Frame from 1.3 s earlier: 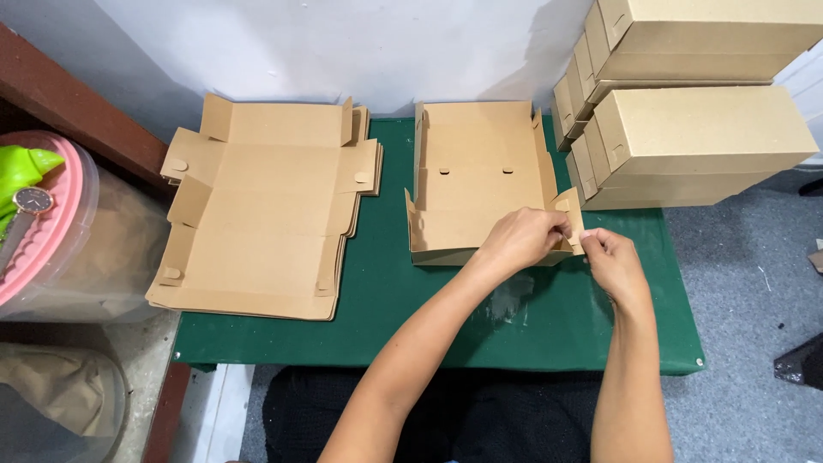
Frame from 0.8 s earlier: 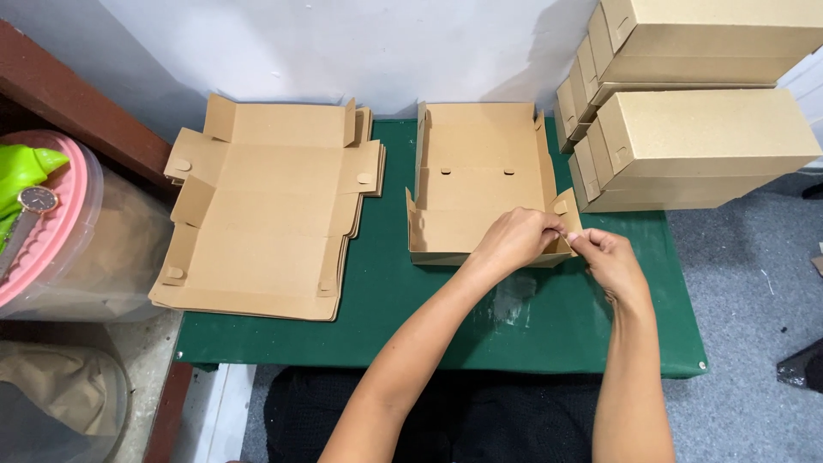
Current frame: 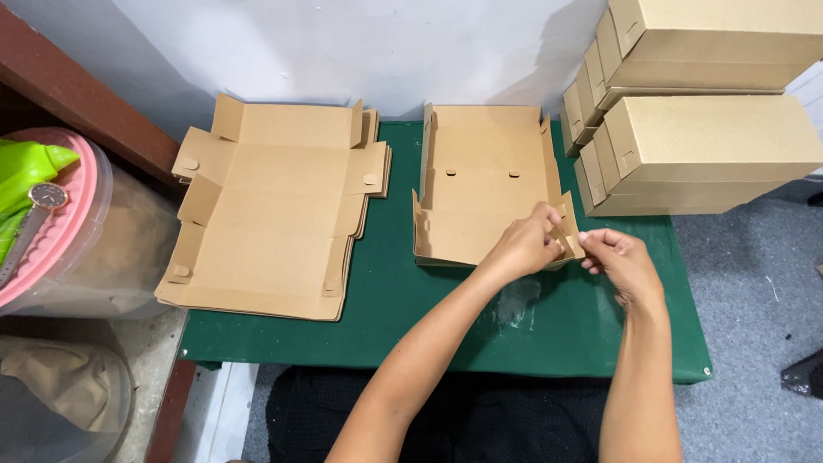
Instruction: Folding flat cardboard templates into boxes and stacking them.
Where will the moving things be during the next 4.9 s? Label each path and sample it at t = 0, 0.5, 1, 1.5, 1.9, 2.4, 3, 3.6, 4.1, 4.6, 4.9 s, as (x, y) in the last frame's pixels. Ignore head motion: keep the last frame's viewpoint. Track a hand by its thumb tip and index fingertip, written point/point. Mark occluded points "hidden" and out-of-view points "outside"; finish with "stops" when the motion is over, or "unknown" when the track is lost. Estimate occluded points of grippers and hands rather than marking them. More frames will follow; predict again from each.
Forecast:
partly folded brown cardboard box: (490, 190) (491, 191) (490, 191) (490, 193) (493, 190) (492, 191) (499, 188) (502, 192) stops
left hand: (557, 248)/(556, 226) (560, 254)/(552, 239) (557, 247)/(557, 251) (514, 210)/(514, 196) (417, 205)/(408, 194) (413, 208)/(422, 209) (411, 206)/(419, 200) (410, 211)/(410, 201) (415, 213)/(406, 201) (416, 212)/(404, 204) (421, 210)/(411, 198)
right hand: (580, 240)/(579, 240) (578, 242)/(575, 245) (561, 250)/(568, 249) (561, 221)/(576, 219) (451, 185)/(447, 177) (425, 174)/(418, 170) (431, 197)/(429, 190) (429, 212)/(434, 214) (428, 209)/(430, 207) (427, 215)/(430, 210) (428, 198)/(427, 203)

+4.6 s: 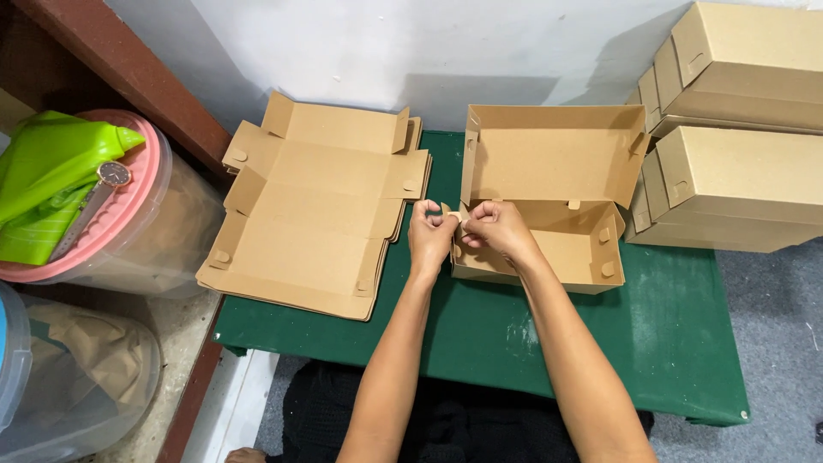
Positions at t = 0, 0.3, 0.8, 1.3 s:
left hand: (453, 223)/(441, 214) (459, 222)/(449, 209) (466, 216)/(459, 209) (455, 212)/(449, 221)
right hand: (464, 227)/(466, 223) (466, 211)/(464, 215) (465, 219)/(465, 224) (466, 223)/(468, 229)

